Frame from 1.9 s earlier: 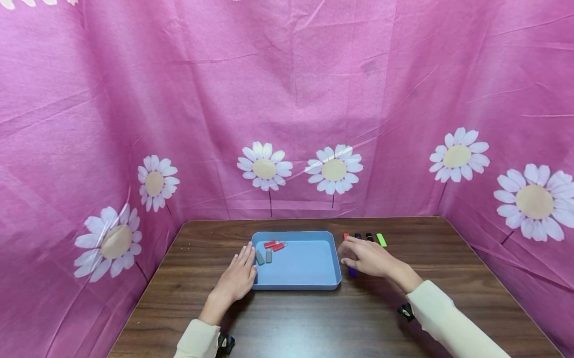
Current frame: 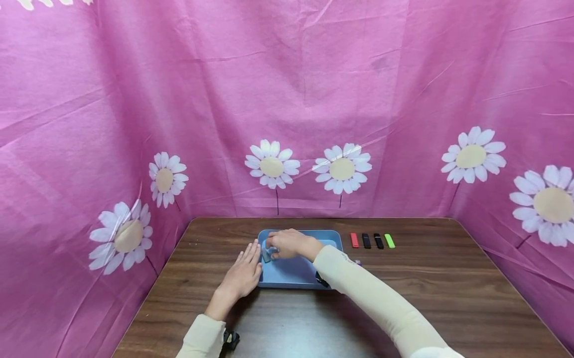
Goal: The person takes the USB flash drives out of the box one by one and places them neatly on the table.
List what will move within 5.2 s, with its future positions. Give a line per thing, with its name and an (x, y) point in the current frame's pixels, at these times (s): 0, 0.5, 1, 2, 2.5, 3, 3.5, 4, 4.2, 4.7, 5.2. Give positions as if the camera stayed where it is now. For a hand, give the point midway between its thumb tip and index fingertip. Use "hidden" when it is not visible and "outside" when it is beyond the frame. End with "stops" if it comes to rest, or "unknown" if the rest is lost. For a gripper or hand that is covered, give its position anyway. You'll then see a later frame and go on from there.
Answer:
gray USB flash drive: (266, 256) (266, 258) (268, 257) (269, 256) (270, 253) (274, 251) (278, 250) (288, 249) (292, 247) (307, 242) (319, 240)
right hand: (274, 257) (269, 262) (272, 265) (270, 262) (273, 262) (274, 258) (280, 257) (288, 255) (292, 252) (308, 247) (321, 245)

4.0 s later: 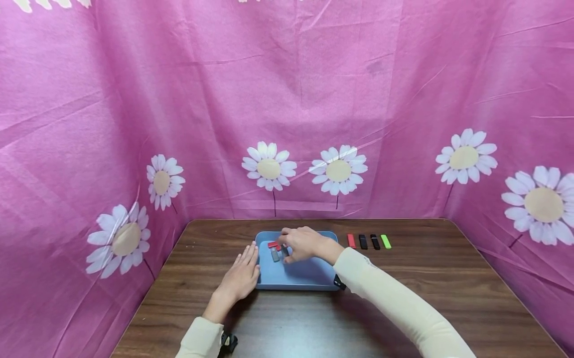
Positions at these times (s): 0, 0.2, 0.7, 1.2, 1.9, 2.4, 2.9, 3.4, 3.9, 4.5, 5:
gray USB flash drive: (285, 251) (289, 248) (304, 243) (317, 241) (333, 242) (344, 245) (354, 250) (362, 254) (366, 258) (368, 265) (368, 268)
right hand: (286, 256) (290, 254) (306, 248) (318, 246) (336, 246) (348, 250) (357, 253) (366, 256) (370, 261) (371, 269) (372, 272)

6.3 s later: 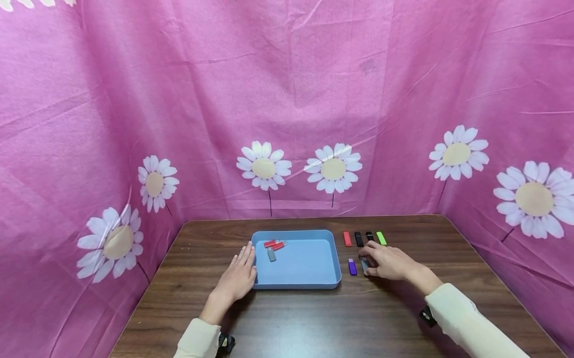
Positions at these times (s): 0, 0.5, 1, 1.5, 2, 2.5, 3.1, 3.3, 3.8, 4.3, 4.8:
right hand: (368, 267) (360, 256) (340, 248) (321, 243) (307, 245) (294, 246) (277, 250) (275, 251) (274, 257) stops

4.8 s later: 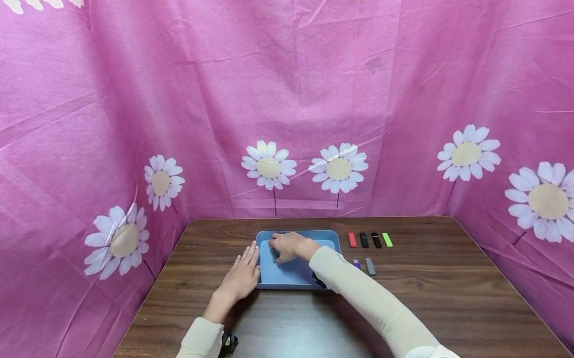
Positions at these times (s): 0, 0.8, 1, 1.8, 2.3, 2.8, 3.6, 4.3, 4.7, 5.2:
gray USB flash drive: (275, 255) (279, 253) (280, 253) (289, 249) (294, 245) (301, 243) (313, 240) (326, 241) (334, 241) (345, 242)
right hand: (278, 260) (279, 257) (280, 257) (291, 254) (297, 249) (304, 247) (317, 244) (331, 244) (339, 245) (350, 245)

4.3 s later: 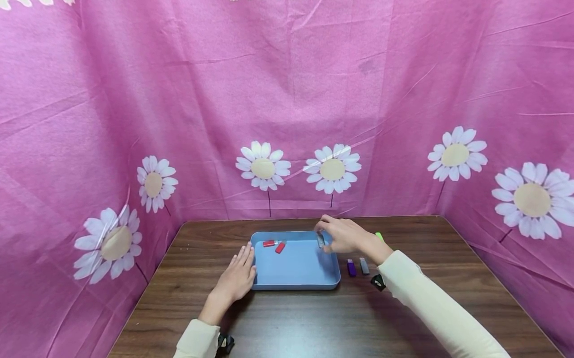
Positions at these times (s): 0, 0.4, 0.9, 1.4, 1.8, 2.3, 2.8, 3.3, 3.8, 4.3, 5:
gray USB flash drive: (321, 241) (329, 241) (339, 242) (350, 245) (356, 247) (363, 250) (370, 252) (376, 255) (381, 259) (379, 264) (378, 267)
right hand: (326, 244) (334, 245) (344, 245) (356, 247) (362, 249) (368, 251) (376, 255) (382, 257) (387, 261) (385, 265) (384, 270)

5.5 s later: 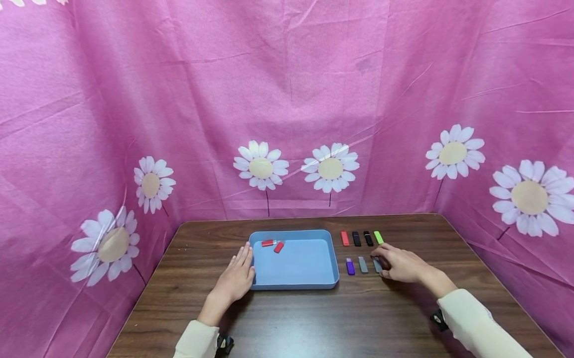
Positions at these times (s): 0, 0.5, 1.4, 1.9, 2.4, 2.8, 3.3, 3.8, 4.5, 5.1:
right hand: (384, 269) (383, 269) (372, 256) (349, 248) (325, 247) (310, 248) (294, 247) (285, 247) (277, 250) (273, 253)

